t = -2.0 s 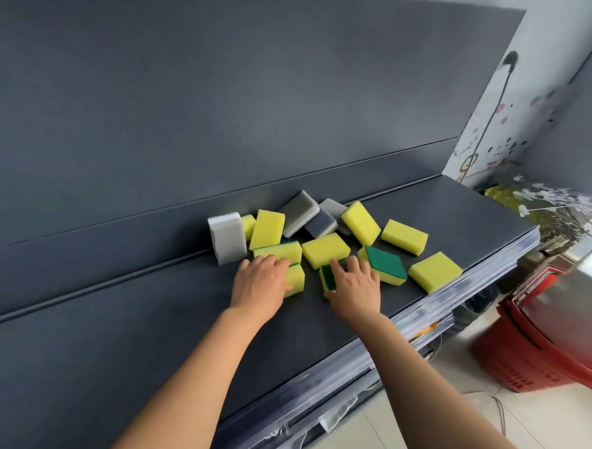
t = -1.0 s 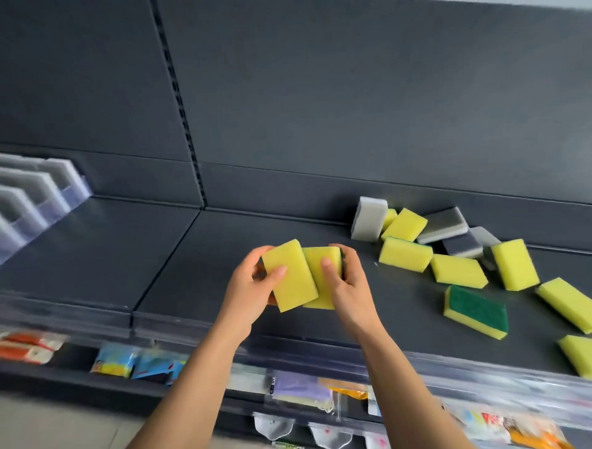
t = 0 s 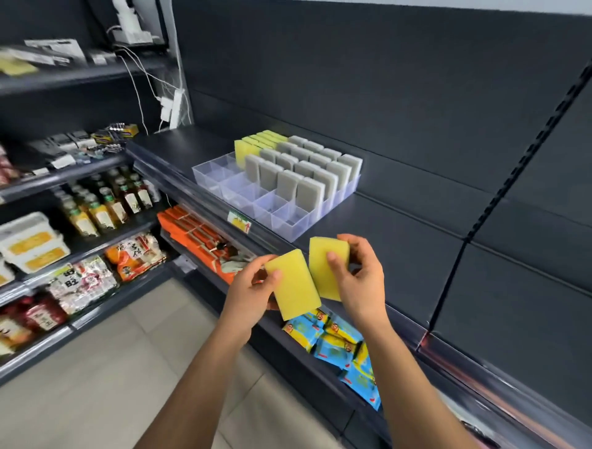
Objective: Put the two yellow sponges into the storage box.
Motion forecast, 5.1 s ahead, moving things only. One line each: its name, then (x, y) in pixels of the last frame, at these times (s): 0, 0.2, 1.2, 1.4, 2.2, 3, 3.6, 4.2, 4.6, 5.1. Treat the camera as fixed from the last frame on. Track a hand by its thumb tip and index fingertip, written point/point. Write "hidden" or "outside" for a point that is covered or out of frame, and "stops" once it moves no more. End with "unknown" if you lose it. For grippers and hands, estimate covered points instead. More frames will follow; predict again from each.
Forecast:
yellow sponge with green pad: (293, 283) (261, 263) (220, 161) (225, 152) (239, 148) (238, 154) (239, 159) (239, 161) (241, 164) (235, 156)
yellow sponge with green pad: (327, 267) (288, 244) (234, 145) (239, 138) (250, 148) (246, 154) (246, 157) (245, 160) (244, 161) (248, 159)
left hand: (279, 270)/(281, 258) (246, 248)/(246, 235) (207, 144)/(210, 137) (214, 137)/(216, 129) (233, 135)/(238, 125) (230, 145)/(235, 136) (230, 149)/(236, 141) (232, 151)/(237, 142) (231, 153)/(237, 145) (247, 145)/(256, 133)
right hand: (330, 252)/(335, 239) (289, 230)/(294, 219) (232, 135)/(239, 127) (237, 130)/(244, 121) (251, 142)/(256, 133) (247, 152)/(252, 143) (244, 155)/(252, 149) (242, 154)/(253, 152) (245, 152)/(249, 154) (271, 163)/(277, 153)

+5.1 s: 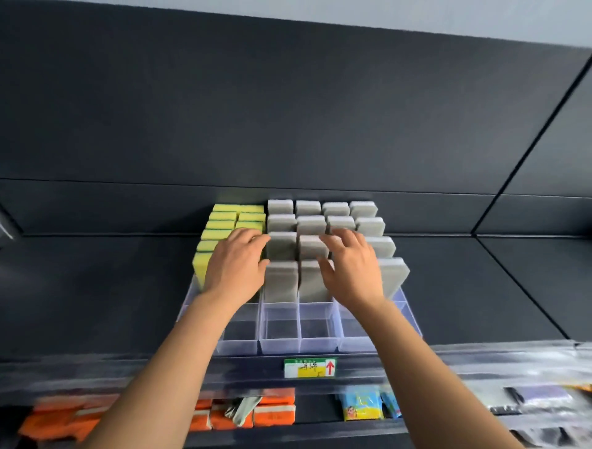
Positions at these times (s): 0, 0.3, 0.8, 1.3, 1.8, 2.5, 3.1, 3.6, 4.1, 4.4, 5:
yellow sponge with green pad: hidden outside outside outside outside outside outside outside outside (572, 437) (346, 411)
yellow sponge with green pad: hidden hidden outside outside outside outside outside outside outside outside (397, 373)
left hand: (269, 255)/(269, 229) (362, 281)/(366, 254) (499, 347)/(510, 330) outside outside outside outside outside outside (555, 447)/(536, 420) (320, 420)/(299, 398)
right hand: (325, 264)/(324, 246) (414, 303)/(420, 276) (582, 357)/(586, 329) outside outside outside outside outside outside (590, 378)/(587, 361) (369, 350)/(375, 337)

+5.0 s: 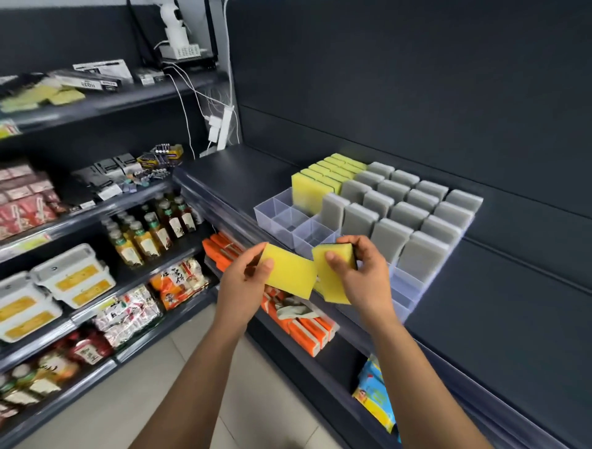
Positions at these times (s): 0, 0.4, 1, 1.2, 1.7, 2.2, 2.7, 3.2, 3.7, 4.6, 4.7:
yellow sponge with green pad: (289, 270) (270, 214) (276, 178) (283, 182) (292, 191) (295, 196) (293, 194) stops
yellow sponge with green pad: (333, 272) (307, 218) (301, 186) (303, 189) (304, 198) (308, 202) stops
left hand: (270, 258)/(269, 241) (257, 203)/(257, 186) (270, 167)/(277, 157) (281, 169)/(290, 160) (290, 183)/(301, 176) (290, 191)/(297, 184) (303, 188)/(311, 175) (372, 256)/(391, 234) (524, 405)/(556, 386) outside outside
right hand: (328, 251)/(336, 244) (300, 202)/(312, 194) (302, 179)/(312, 168) (305, 182)/(314, 172) (306, 193)/(318, 185) (308, 211)/(319, 198) (325, 202)/(336, 188) (412, 303)/(451, 279) outside unknown

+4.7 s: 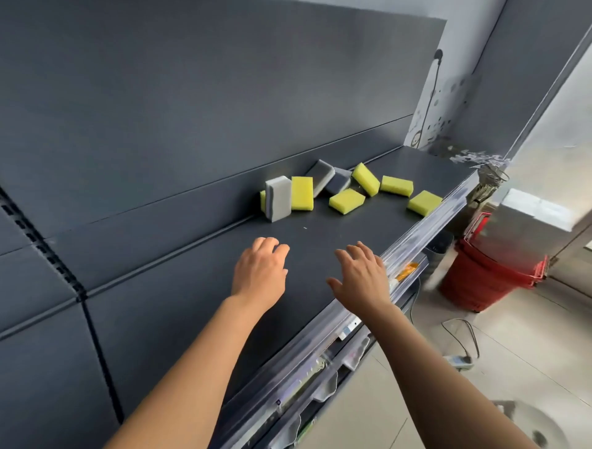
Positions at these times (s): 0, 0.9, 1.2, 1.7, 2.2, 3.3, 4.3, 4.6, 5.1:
yellow sponge with green pad: (346, 201) (357, 195) (356, 211) (346, 229) (311, 247) outside hidden hidden hidden
yellow sponge with green pad: (425, 203) (430, 192) (389, 208) (372, 220) (333, 233) outside hidden hidden hidden
left hand: (286, 265)/(286, 244) (360, 205)/(355, 194) (358, 206)/(348, 194) (352, 221)/(345, 211) (295, 236)/(299, 228) outside unknown
right hand: (325, 274)/(336, 244) (406, 210)/(409, 197) (394, 213)/(380, 198) (364, 224)/(362, 207) (325, 221)/(325, 213) outside unknown

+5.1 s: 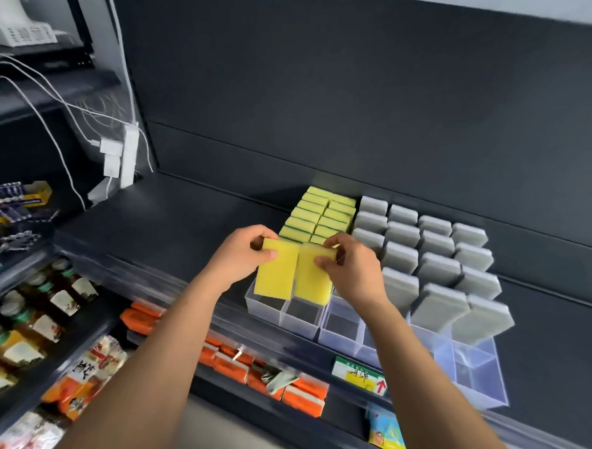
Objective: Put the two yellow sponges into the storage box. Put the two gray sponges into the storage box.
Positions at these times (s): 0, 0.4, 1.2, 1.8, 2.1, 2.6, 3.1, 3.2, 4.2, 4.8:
yellow sponge with green pad: (277, 268) (283, 253) (282, 272) (290, 267) (295, 267) (295, 267) (274, 261) stops
yellow sponge with green pad: (314, 274) (316, 261) (307, 279) (317, 281) stops
left hand: (276, 253)/(282, 239) (279, 241)/(284, 228) (277, 268)/(279, 254) (292, 264)/(298, 250) (299, 264)/(305, 255) (301, 263)/(306, 258) (319, 264)/(324, 257) (329, 269)/(337, 256) outside outside
right hand: (317, 256)/(325, 244) (326, 245)/(331, 238) (323, 289)/(324, 289) (377, 248)/(368, 240) (373, 245)/(368, 230) (371, 246)/(367, 230) (391, 257)/(396, 239) (406, 276)/(412, 255) outside outside

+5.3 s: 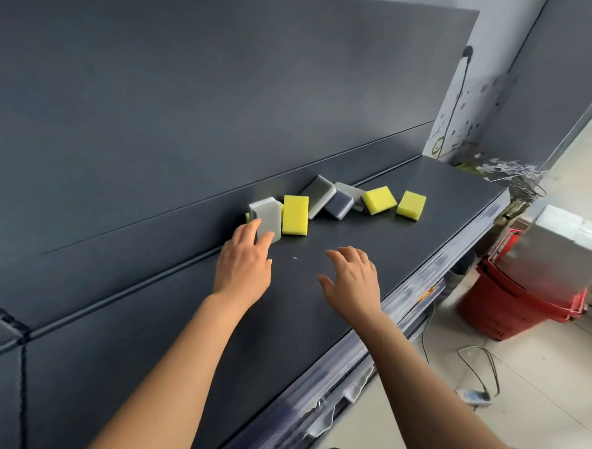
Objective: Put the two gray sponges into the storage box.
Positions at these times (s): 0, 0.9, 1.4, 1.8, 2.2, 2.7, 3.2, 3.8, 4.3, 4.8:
gray sponge: (266, 218) (276, 228) (267, 246) (237, 272) (219, 295) (153, 434) outside hidden hidden hidden
gray sponge: (339, 205) (329, 209) (318, 225) (304, 242) (272, 260) (195, 373) outside hidden hidden hidden
left hand: (268, 259)/(267, 234) (282, 226)/(275, 221) (265, 239)/(257, 222) (234, 266)/(231, 245) (216, 293)/(214, 263) (138, 430)/(132, 396) outside unknown
right hand: (321, 273)/(329, 248) (322, 229)/(333, 211) (327, 237)/(324, 232) (316, 240)/(314, 237) (294, 238)/(280, 226) (196, 360)/(172, 333) outside unknown

